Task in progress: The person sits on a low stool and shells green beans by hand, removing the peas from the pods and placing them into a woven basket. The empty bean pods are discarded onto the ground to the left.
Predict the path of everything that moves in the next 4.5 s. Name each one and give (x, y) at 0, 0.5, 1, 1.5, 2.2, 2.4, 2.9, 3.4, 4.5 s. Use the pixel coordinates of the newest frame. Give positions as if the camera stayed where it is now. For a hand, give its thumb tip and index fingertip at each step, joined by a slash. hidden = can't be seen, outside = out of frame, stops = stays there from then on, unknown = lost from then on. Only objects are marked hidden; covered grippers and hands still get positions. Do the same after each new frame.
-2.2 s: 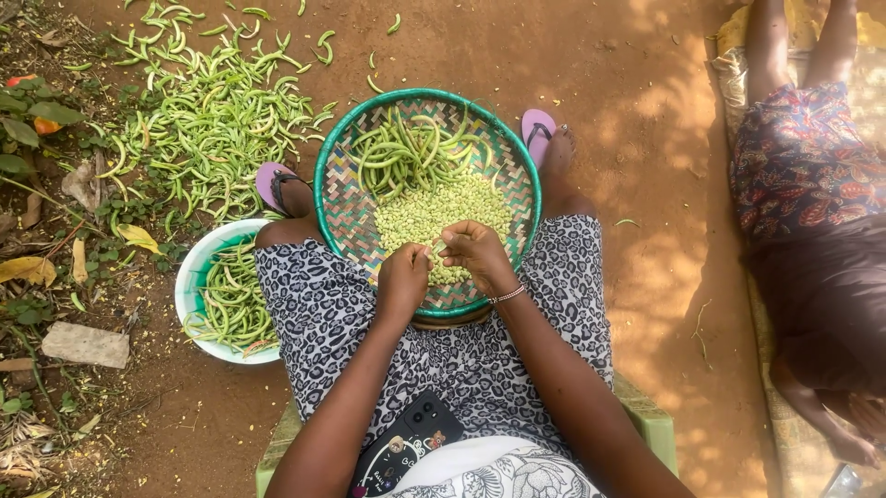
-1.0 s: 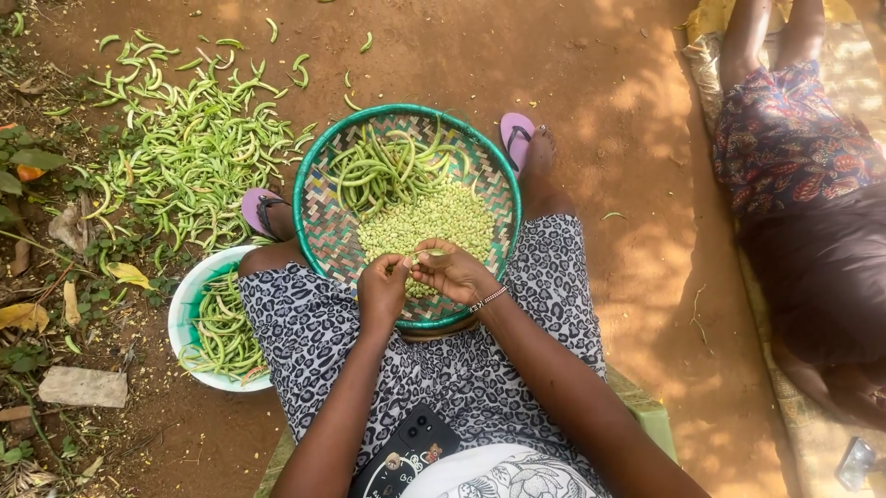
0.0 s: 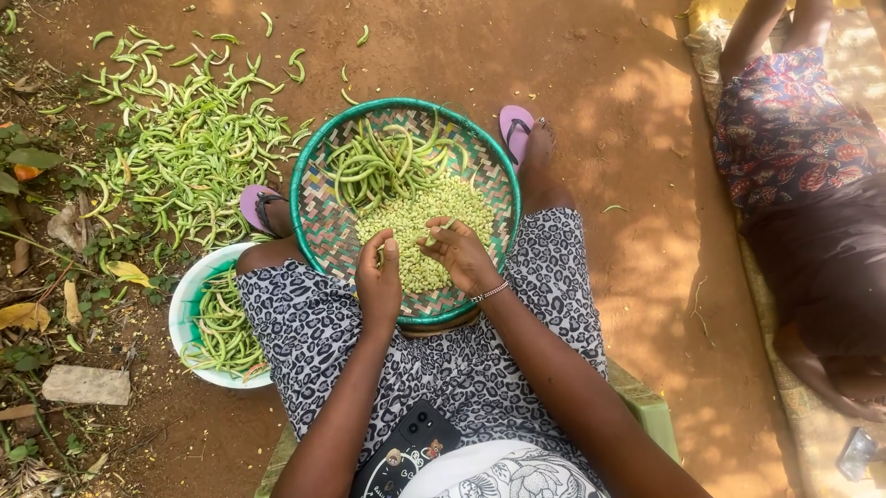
green bean pod: (438, 232) (428, 248) (230, 78) hidden hidden hidden hidden hidden hidden
green bean pod: hidden hidden hidden hidden (349, 138) (387, 168) (425, 251) (421, 246) hidden
left hand: (389, 240)/(390, 229) (389, 245)/(406, 238) (388, 258)/(393, 249) (387, 260)/(393, 251) (389, 261)/(396, 251) (383, 261)/(385, 247) (414, 267)/(416, 252) (404, 254)/(416, 252) (385, 255)/(388, 245)
right hand: (430, 228)/(427, 222) (444, 228)/(431, 229) (291, 153)/(309, 99) (362, 179)/(356, 175) (363, 139)/(363, 143) (400, 170)/(397, 183) (449, 234)/(434, 236) (424, 241)/(419, 228) (430, 214)/(429, 201)

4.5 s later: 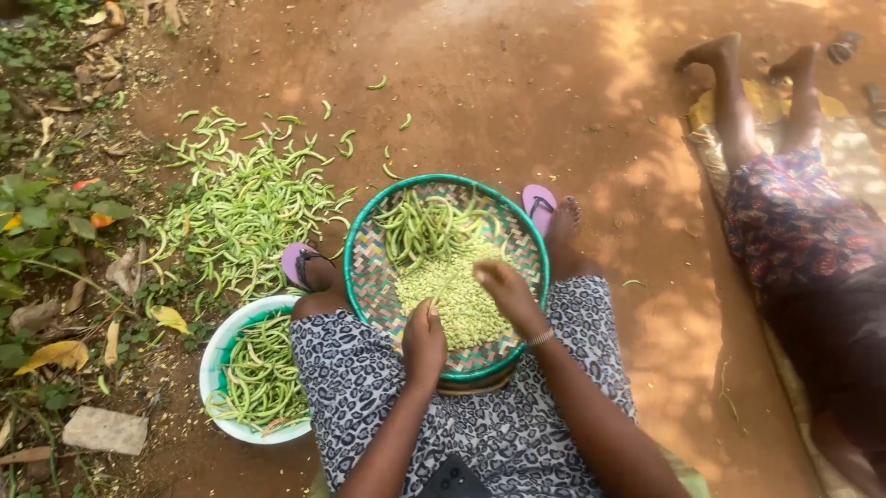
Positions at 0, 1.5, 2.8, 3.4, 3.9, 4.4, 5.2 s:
green bean pod: hidden (482, 330) (470, 313) (463, 326) (464, 318) (459, 316) (469, 327)
left hand: (434, 309)/(434, 301) (481, 331)/(480, 349) (463, 317)/(462, 317) (460, 321)/(460, 326) (456, 318)/(462, 323) (453, 315)/(457, 316) (467, 320)/(472, 326)
right hand: (475, 276)/(474, 264) (485, 306)/(473, 322) (470, 315)/(466, 313) (467, 315)/(462, 316) (459, 328)/(456, 314) (466, 323)/(457, 316) (474, 313)/(469, 308)

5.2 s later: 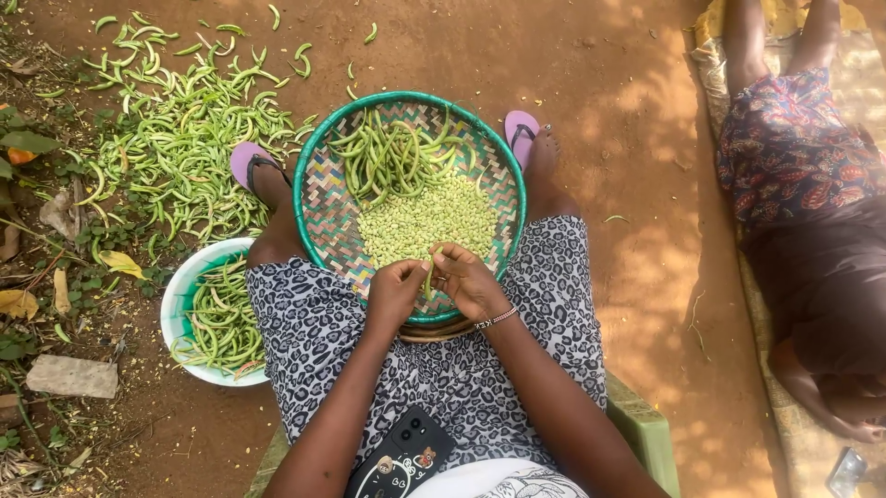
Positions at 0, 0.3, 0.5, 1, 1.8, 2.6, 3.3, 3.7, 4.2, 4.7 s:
green bean pod: (429, 271) (428, 271) (428, 273) (423, 269) (429, 265) (443, 272) (367, 188) hidden hidden hidden
green bean pod: hidden hidden hidden hidden hidden hidden hidden hidden (403, 174) (444, 206)
left hand: (425, 264)/(432, 270) (425, 262)/(429, 266) (423, 264)/(428, 268) (412, 264)/(418, 272) (419, 264)/(420, 279) (426, 266)/(438, 257) (368, 254)/(366, 244) (377, 259)/(382, 246) (379, 262)/(384, 251) (394, 261)/(379, 239)
right hand: (434, 256)/(429, 250) (442, 250)/(431, 252) (441, 249)/(429, 256) (429, 258)/(424, 256) (444, 243)/(429, 249) (444, 252)/(432, 256) (397, 198)/(385, 177) (395, 218)/(388, 209) (406, 186)/(394, 170) (450, 207)/(443, 203)

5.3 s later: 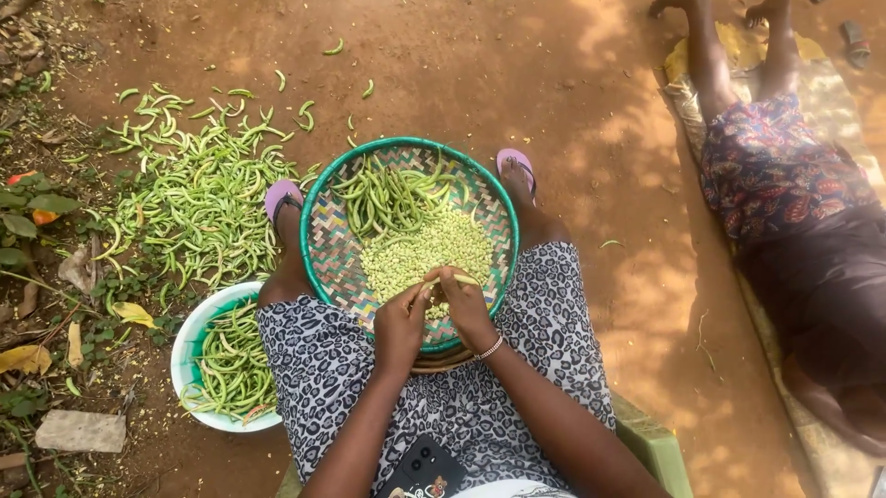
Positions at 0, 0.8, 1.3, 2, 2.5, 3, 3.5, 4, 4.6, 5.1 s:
green bean pod: (446, 279) (445, 280) (433, 289) (434, 290) (430, 286) (438, 276) (426, 286) (416, 294) (422, 291) (412, 290)
left hand: (424, 295)/(425, 287) (428, 299)/(427, 295) (425, 301)/(429, 311) (424, 297)/(431, 308) (403, 290)/(419, 285) (409, 298)/(420, 313) (425, 292)/(429, 297) (422, 294)/(423, 294) (422, 294)/(419, 297) (409, 295)/(411, 302)
right hand: (444, 266)/(423, 276) (429, 273)/(426, 283) (431, 274)/(427, 292) (436, 271)/(444, 298) (433, 283)/(425, 289) (433, 281)/(426, 275) (436, 272)/(433, 265) (437, 272)/(441, 279) (436, 278)/(438, 287) (418, 288)/(423, 283)

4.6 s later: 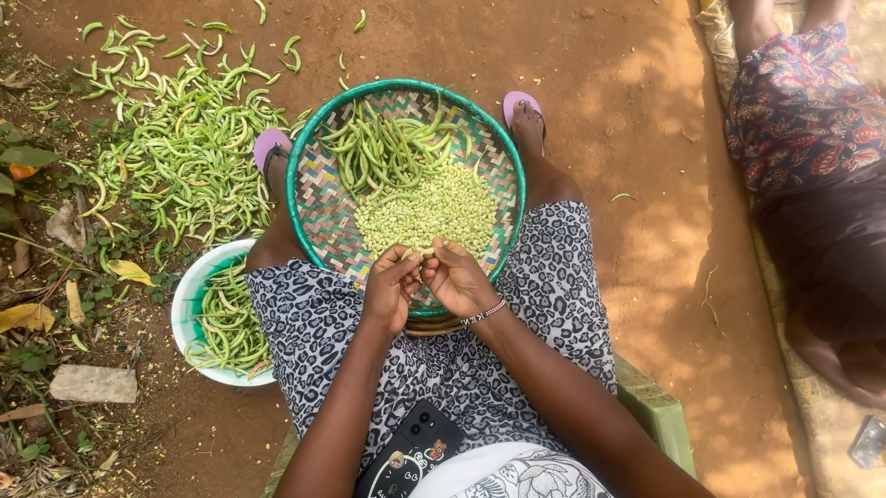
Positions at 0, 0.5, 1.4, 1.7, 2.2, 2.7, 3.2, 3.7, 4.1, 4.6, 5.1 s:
green bean pod: (419, 252) (408, 251) (456, 228) (421, 250) (415, 253) (416, 253) (411, 258) (401, 260) stops
left hand: (419, 255)/(416, 259) (406, 257)/(407, 265) (399, 266)/(409, 259) (415, 253)/(406, 251) (412, 255)/(420, 254) (409, 259)/(423, 260) (411, 255)/(415, 254) (400, 255)/(403, 256) (402, 258)/(405, 259) (412, 250)/(408, 263) (403, 247)/(411, 267)
right hand: (435, 237)/(437, 247) (415, 248)/(421, 243) (463, 208)/(465, 215) (439, 224)/(442, 227) (425, 240)/(428, 235) (423, 242)/(430, 235) (421, 244)/(430, 242) (411, 261)/(409, 259) (422, 253)/(416, 252) stops

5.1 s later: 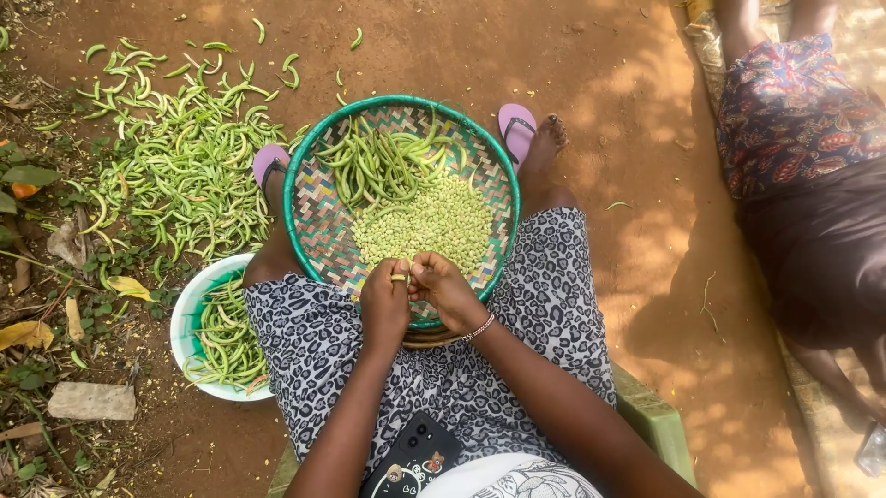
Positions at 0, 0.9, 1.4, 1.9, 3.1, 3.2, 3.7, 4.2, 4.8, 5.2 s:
green bean pod: (401, 277) (403, 275) (405, 278) (401, 277) (401, 291) (393, 293) (413, 300) (413, 294) (401, 277) (415, 285)
left hand: (400, 259)/(408, 279) (400, 267)/(405, 284) (388, 248)/(413, 247) (345, 249)/(383, 236) (383, 254)/(400, 264) (367, 252)/(383, 261) (404, 256)/(410, 260) (397, 258)/(407, 271) (383, 256)/(393, 265) (397, 255)/(402, 284)
right hand: (413, 266)/(410, 268) (411, 263)/(411, 263) (428, 257)/(433, 252) (428, 250)/(417, 246) (384, 281)/(390, 298) (392, 288)/(394, 297) (399, 273)/(397, 277) (406, 273)/(398, 272) (405, 267)/(391, 266) (425, 257)/(407, 264)

